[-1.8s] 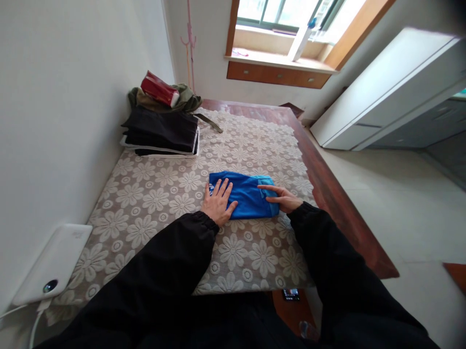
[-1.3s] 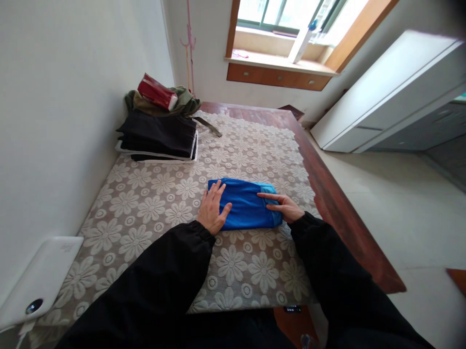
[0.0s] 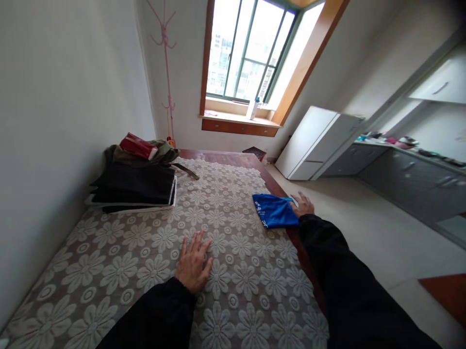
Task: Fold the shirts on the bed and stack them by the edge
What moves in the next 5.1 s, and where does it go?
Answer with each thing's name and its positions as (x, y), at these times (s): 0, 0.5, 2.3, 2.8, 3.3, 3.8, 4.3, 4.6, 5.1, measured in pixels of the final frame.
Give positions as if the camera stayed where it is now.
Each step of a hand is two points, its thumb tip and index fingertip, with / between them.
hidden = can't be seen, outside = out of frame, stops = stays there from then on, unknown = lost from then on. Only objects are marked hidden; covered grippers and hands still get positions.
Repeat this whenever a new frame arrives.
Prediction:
black T-shirt with chest print: (135, 181) (135, 181) (165, 233) (192, 237) (195, 222) (196, 225) (196, 226) (198, 225) (201, 260)
right hand: (287, 202)/(288, 195) (260, 203)/(263, 204) (165, 234)/(171, 237) (257, 230)/(253, 224) (248, 213)/(248, 202) (246, 212)/(244, 205) (247, 207)/(246, 205) (255, 205)/(253, 207) (267, 230)/(266, 231)

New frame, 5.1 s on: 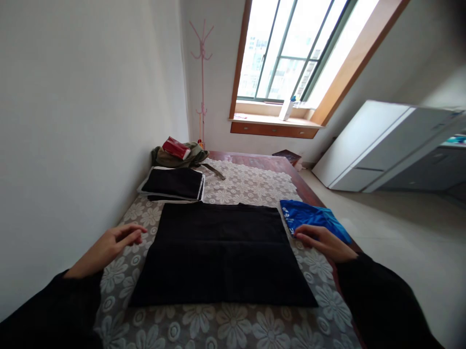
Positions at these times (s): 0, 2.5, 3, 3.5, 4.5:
black T-shirt with chest print: (222, 254) hidden hidden (222, 323) (228, 297)

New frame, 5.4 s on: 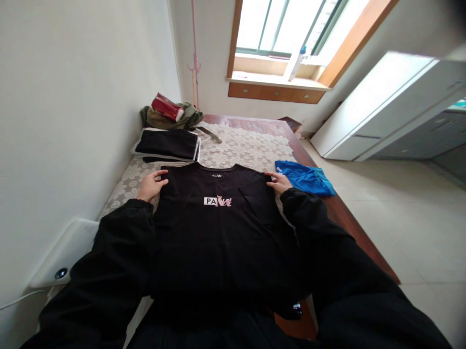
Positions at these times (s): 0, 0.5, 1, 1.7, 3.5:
left hand: (168, 181)/(168, 172) (165, 181)/(162, 166) (166, 179)/(164, 166) (176, 169)/(176, 168) unknown

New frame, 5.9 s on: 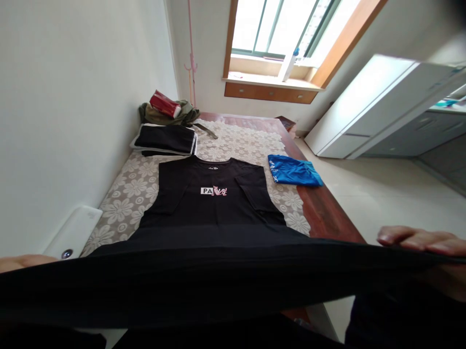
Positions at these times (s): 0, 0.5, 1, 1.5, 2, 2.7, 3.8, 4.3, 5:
black T-shirt with chest print: (216, 228) (216, 218) (216, 210) (217, 202) (216, 202) (216, 200) (213, 193) stops

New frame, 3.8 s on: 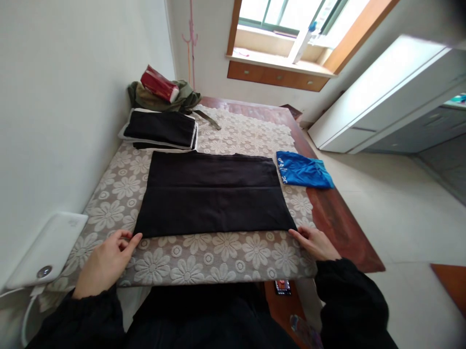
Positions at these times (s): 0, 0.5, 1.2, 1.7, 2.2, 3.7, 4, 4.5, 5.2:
left hand: (140, 237)/(129, 241) (135, 230)/(123, 234) (180, 215)/(178, 207) (214, 218)/(216, 197) (217, 228)/(215, 197) (220, 238)/(216, 197) (214, 236)/(212, 197) (180, 234)/(179, 196) (197, 214)/(193, 190)
right hand: (289, 230)/(299, 242) (288, 227)/(299, 239) (263, 215)/(259, 210) (220, 221)/(216, 198) (216, 238)/(214, 201) unknown

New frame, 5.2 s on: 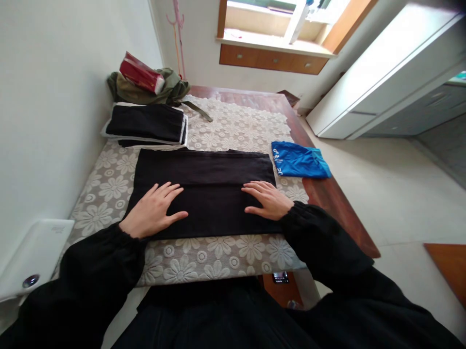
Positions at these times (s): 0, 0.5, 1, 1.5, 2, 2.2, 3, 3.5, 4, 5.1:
left hand: (188, 213)/(184, 188) (208, 185)/(206, 165) (182, 180)/(176, 161) (203, 169)/(200, 155) (178, 166)/(170, 152) (170, 168)/(163, 155) (121, 244)/(125, 229) (107, 242)/(118, 232) (80, 191)/(90, 188) (134, 162)/(134, 166)
right hand: (242, 212)/(237, 190) (212, 186)/(208, 167) (237, 176)/(235, 163) (209, 171)/(210, 157) (241, 166)/(243, 154) (251, 168)/(251, 155) (286, 232)/(282, 220) (294, 231)/(284, 228) unknown

